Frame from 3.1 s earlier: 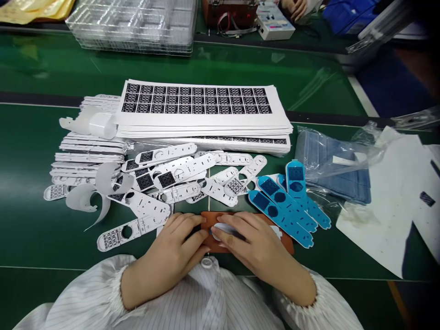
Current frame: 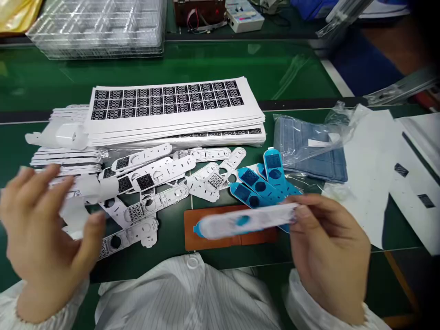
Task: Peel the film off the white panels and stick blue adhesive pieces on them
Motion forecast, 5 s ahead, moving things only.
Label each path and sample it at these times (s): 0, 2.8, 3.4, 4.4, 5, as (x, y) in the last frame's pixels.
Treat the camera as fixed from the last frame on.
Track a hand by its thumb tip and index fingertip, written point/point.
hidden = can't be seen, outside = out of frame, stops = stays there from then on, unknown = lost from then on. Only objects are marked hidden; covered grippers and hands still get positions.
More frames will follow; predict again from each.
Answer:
white plastic panel: (247, 220) (232, 240) (228, 225) (235, 223) (237, 221)
left hand: (100, 209)/(75, 176) (207, 256)/(201, 229) (207, 236)/(200, 218) (207, 236)/(205, 223) (207, 235)/(206, 224)
right hand: (292, 209)/(296, 203) (273, 250)/(262, 244) (263, 232)/(262, 236) (259, 226)/(268, 233) (260, 224)/(269, 232)

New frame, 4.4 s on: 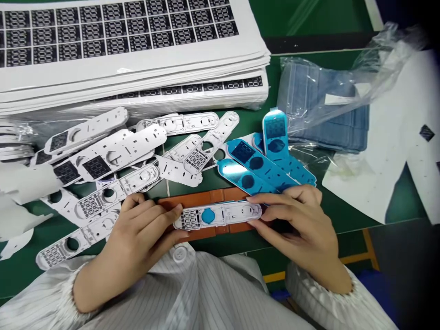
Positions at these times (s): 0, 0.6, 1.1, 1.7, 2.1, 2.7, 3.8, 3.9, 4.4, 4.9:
white plastic panel: (219, 215) (220, 213) (218, 216) (265, 173) (248, 184) (234, 203) stops
blue adhesive piece: (209, 215) (209, 215) (209, 215) (265, 179) (248, 184) (240, 201) stops
left hand: (185, 229)/(183, 214) (185, 228)/(184, 214) (187, 227)/(183, 214) (173, 238)/(170, 195) (183, 238)/(184, 201) (154, 261)/(156, 215) (129, 243)/(136, 226) stops
right hand: (251, 212)/(261, 220) (252, 209)/(263, 219) (256, 207)/(258, 220) (308, 193)/(291, 184) (257, 195)/(259, 176) (222, 210)/(216, 200) (140, 234)/(150, 237) (141, 231)/(145, 233) (145, 235)/(151, 238) (154, 229)/(149, 230)

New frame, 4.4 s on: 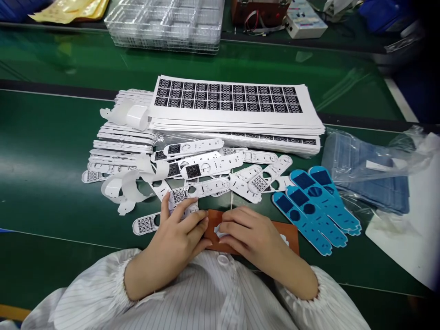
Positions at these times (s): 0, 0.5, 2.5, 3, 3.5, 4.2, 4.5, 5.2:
white plastic panel: (245, 190) (245, 190) (245, 190) (245, 190) (245, 188) (266, 247) (256, 274) (265, 268)
white backing film: (247, 236) (248, 236) hidden (225, 261) (140, 188) stops
left hand: (207, 233)/(208, 223) (208, 232)/(209, 223) (216, 236)/(214, 233) (207, 248)/(233, 242) (168, 191)/(170, 164) (219, 242)/(233, 207) (227, 256)/(228, 257) (232, 278)/(240, 247)

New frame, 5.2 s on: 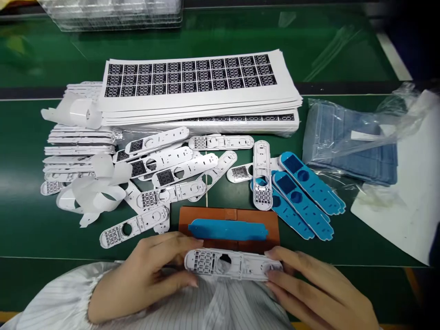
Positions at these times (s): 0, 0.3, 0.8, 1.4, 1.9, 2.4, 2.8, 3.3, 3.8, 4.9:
white plastic panel: (234, 265) (233, 253) (232, 234) (230, 231) (230, 231) (227, 226) (318, 181) stops
blue adhesive piece: (228, 230) (228, 230) (228, 230) (228, 230) (228, 230) (222, 227) (318, 181) stops
left hand: (196, 280)/(205, 246) (193, 258)/(198, 230) (198, 235)/(197, 217) (195, 232)/(199, 219) (199, 231)/(200, 221) (198, 233)/(202, 216) (188, 230)/(193, 213) (187, 234)/(186, 209) (187, 236)/(184, 206) (190, 238)/(190, 231)
right hand: (285, 279)/(270, 273) (279, 270)/(265, 262) (263, 244)/(263, 246) (260, 241)/(270, 241) (265, 235)/(271, 251) (254, 234)/(244, 229) (350, 188)/(344, 177) (192, 223)/(189, 224) (192, 221)/(192, 227) unknown

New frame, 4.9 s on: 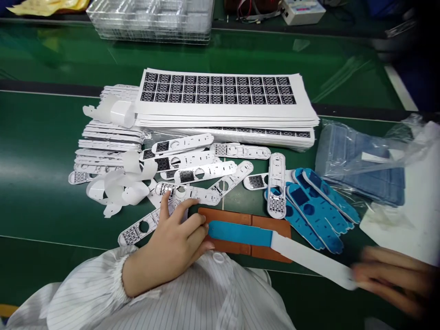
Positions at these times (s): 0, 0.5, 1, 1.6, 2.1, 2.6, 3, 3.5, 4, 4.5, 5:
white plastic panel: (276, 185) (276, 185) (277, 184) (297, 201) (255, 265) (241, 257) (247, 239) (247, 237) stops
white backing film: hidden (230, 256) (140, 167) stops
left hand: (211, 237)/(208, 231) (229, 261)/(230, 235) (140, 174)/(102, 126) (214, 242)/(224, 196) (222, 269)/(249, 244) (206, 262)/(209, 247) (216, 242)/(217, 220) (218, 237)/(216, 221) (215, 234)/(217, 220) stops

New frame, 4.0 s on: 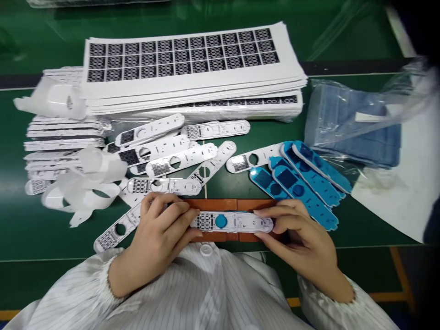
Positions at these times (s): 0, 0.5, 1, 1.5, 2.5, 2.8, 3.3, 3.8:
white plastic panel: (232, 222) (231, 223) (230, 222) (229, 221) (339, 167) (336, 159) stops
blue adhesive piece: (222, 221) (222, 221) (222, 221) (224, 221) (340, 167) (337, 158) stops
left hand: (198, 225)/(198, 210) (200, 226)/(201, 211) (199, 224)/(201, 212) (200, 222)/(201, 210) (196, 220)/(199, 209) (192, 221)/(197, 212) (192, 231)/(182, 201) (191, 232)/(183, 202)
right hand: (259, 229)/(274, 236) (258, 232)/(277, 232) (259, 226)/(292, 243) (262, 226)/(272, 236) (374, 181)/(357, 171) (342, 168)/(349, 155) (194, 219)/(189, 217) (190, 219)/(188, 220)

